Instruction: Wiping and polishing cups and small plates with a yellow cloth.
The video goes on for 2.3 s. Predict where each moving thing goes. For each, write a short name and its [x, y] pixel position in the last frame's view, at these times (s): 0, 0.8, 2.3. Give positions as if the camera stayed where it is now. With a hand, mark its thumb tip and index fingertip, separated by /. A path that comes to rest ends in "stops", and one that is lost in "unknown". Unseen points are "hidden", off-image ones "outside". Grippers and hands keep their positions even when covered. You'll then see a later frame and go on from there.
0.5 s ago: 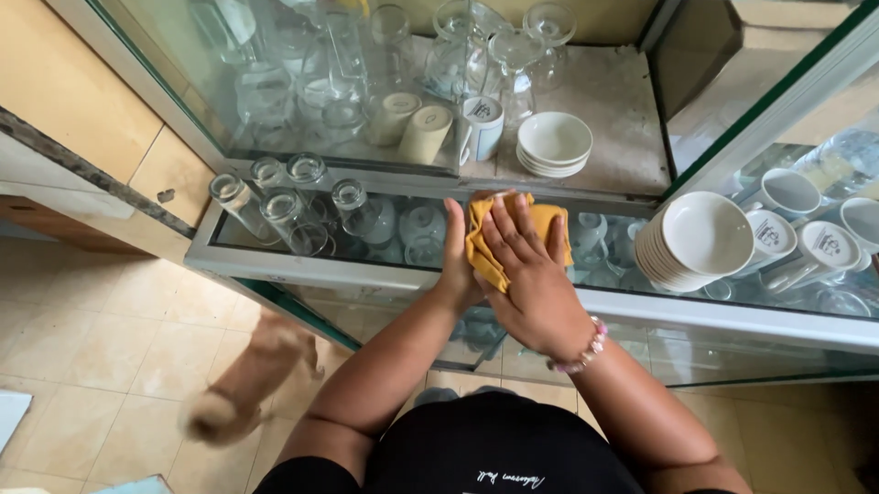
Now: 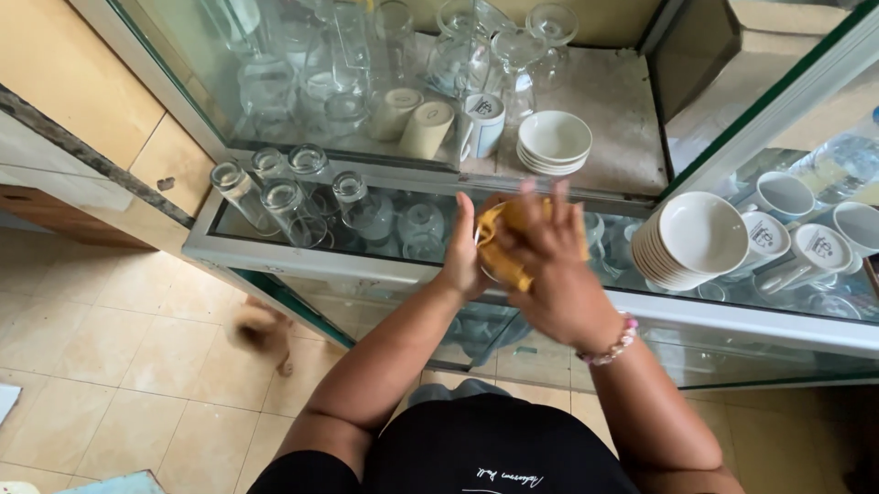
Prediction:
yellow cloth: [527, 239] [549, 241] [523, 241]
right hand: [518, 286]/[499, 228] [530, 287]/[519, 227] [518, 300]/[492, 245]

